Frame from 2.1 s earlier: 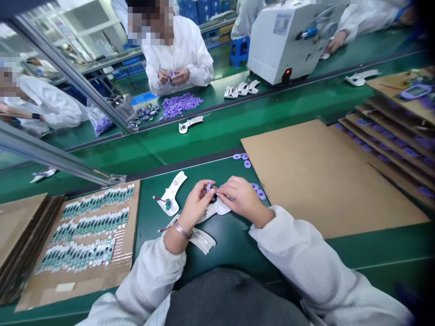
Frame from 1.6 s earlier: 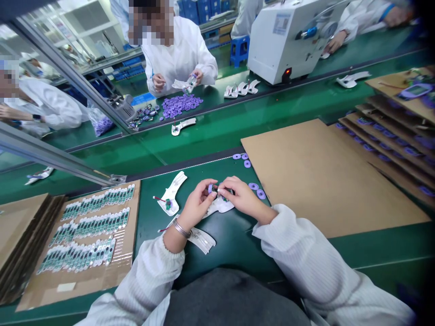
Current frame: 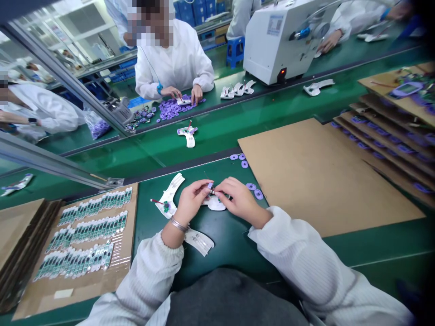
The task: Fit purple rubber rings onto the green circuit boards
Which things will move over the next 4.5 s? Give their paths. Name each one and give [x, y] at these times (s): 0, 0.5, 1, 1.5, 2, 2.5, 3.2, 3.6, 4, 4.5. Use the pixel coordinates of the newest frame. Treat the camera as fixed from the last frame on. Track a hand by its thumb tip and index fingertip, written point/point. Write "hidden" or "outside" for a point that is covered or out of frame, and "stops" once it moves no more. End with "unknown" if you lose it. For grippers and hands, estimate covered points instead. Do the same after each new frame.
white plastic shell with circuit board: [215, 204] [215, 204] [215, 204] [215, 204] [215, 204] [215, 204] [221, 205] [192, 124] [186, 102] [188, 102]
purple rubber ring: [210, 186] [211, 186] [208, 185] [211, 187] [211, 187] [214, 188] [219, 195] [190, 131] hidden hidden
left hand: [211, 188]/[213, 183] [214, 189]/[213, 185] [211, 186]/[210, 183] [212, 190]/[213, 184] [214, 189]/[213, 185] [219, 191]/[212, 189] [208, 213]/[206, 203] [186, 145]/[180, 142] [185, 115]/[181, 113] [185, 115]/[178, 115]
right hand: [217, 193]/[214, 195] [218, 192]/[216, 195] [217, 191]/[215, 193] [217, 193]/[215, 196] [218, 193]/[216, 196] [220, 194]/[219, 199] [227, 193]/[224, 192] [244, 181]/[239, 181] stops

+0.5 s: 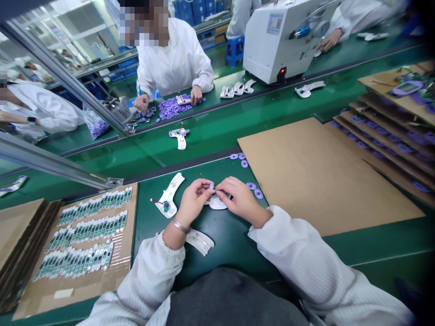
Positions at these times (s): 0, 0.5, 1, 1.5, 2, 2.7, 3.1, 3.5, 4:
white plastic shell with circuit board: [217, 203] [217, 203] [217, 203] [217, 203] [217, 203] [221, 204] [192, 123] [186, 102] [187, 102]
purple rubber ring: [211, 186] [208, 185] [211, 187] [211, 187] [214, 187] [220, 195] [190, 130] hidden hidden
left hand: [214, 189]/[213, 185] [211, 185]/[210, 182] [212, 189]/[213, 184] [214, 189]/[213, 184] [219, 191]/[212, 188] [208, 213]/[206, 202] [186, 145]/[180, 142] [185, 115]/[181, 113] [185, 115]/[178, 115]
right hand: [218, 192]/[216, 194] [217, 191]/[215, 193] [217, 193]/[216, 196] [218, 192]/[216, 195] [220, 194]/[219, 198] [227, 193]/[224, 191] [244, 181]/[239, 181] stops

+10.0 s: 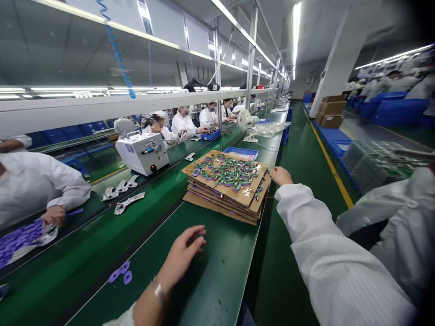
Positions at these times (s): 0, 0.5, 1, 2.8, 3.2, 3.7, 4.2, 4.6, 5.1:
cardboard sheet of green circuit boards: [228, 173] [227, 173] [226, 173] [226, 277] outside [206, 273] [200, 253] [178, 270] [178, 270]
green circuit board with purple frame: hidden [197, 172] [186, 171] [153, 266] outside [147, 259] [145, 259] [132, 269] [141, 263]
left hand: [203, 236]/[203, 227] [205, 178]/[205, 179] [198, 182]/[193, 180] outside/[153, 279] outside outside/[141, 276] [147, 304]/[138, 268] outside outside
right hand: [267, 173]/[270, 172] [262, 164]/[265, 166] [267, 159]/[267, 161] [281, 257]/[278, 242] [248, 272]/[253, 263] [258, 245]/[263, 239] [243, 239]/[248, 235] [192, 263]/[194, 259] [135, 250]/[145, 240]

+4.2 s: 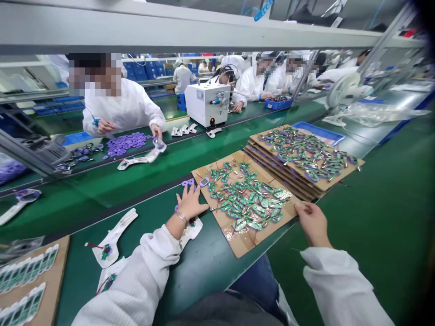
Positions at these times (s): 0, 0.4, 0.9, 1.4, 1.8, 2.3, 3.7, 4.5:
purple rubber ring: [177, 207] [177, 207] [177, 207] [177, 207] [179, 208] hidden [183, 210] [199, 211]
green circuit board with purple frame: [204, 182] [203, 181] [203, 182] [203, 184] [202, 172] [203, 197] hidden [204, 228]
white plastic shell with red wire: [192, 230] [187, 225] [183, 247] [183, 247] [183, 247] [183, 247] [183, 247] [188, 247]
left hand: [207, 205]/[201, 184] [187, 228]/[181, 219] [172, 239]/[178, 227] [167, 217]/[174, 206] [176, 210]/[180, 206] [187, 209]/[189, 206] [185, 214]/[188, 203] [181, 233]/[187, 219]
right hand: [294, 204]/[298, 204] [250, 196]/[249, 195] [199, 174]/[205, 170] [195, 176]/[201, 178] [204, 174]/[200, 170] [207, 200]/[203, 196] [194, 214]/[187, 213] [197, 214]/[198, 213]

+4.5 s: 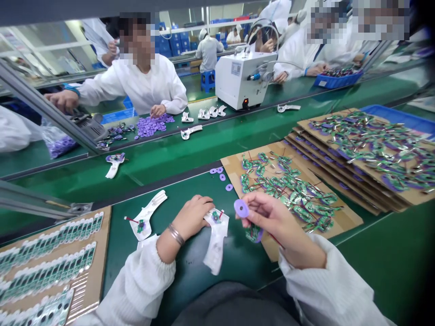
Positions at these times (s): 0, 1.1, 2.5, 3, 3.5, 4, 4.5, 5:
purple rubber ring: [241, 208] [208, 210] [176, 200] [196, 216] [198, 214] [201, 212] [203, 210] [201, 208]
green circuit board with purple frame: [254, 233] [216, 204] [198, 199] [209, 210] [209, 213] [210, 218] [208, 219] [204, 219]
white plastic shell with red wire: [217, 237] [217, 238] [217, 238] [217, 238] [217, 238] [228, 241] [230, 233] [230, 233]
left hand: [209, 222]/[216, 209] [219, 219]/[217, 199] [186, 202]/[183, 192] [200, 213]/[204, 210] [207, 215]/[213, 205] [209, 229]/[219, 228] [205, 217]/[203, 204] [201, 208]/[203, 203]
right hand: [241, 212]/[239, 210] [219, 211]/[212, 210] [206, 215]/[204, 193] [214, 215]/[214, 207] [214, 215]/[210, 207] [210, 215]/[197, 217] [208, 209]/[207, 208] [208, 212]/[205, 213]

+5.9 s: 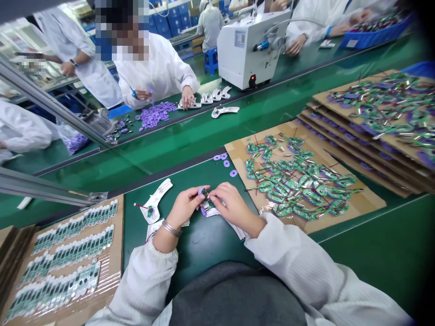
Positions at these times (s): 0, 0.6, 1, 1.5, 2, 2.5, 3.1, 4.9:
left hand: [207, 195]/[210, 190] [208, 197]/[212, 191] [209, 198]/[211, 193] [204, 193]/[208, 190] [211, 194]/[211, 201] [209, 196]/[209, 189] [210, 196]/[215, 188] unknown
right hand: [211, 197]/[209, 200] [212, 199]/[211, 201] [212, 199]/[211, 201] [213, 197]/[212, 199] [213, 197]/[211, 200] [216, 193]/[214, 195] [214, 197]/[212, 200] [191, 191]/[183, 190]

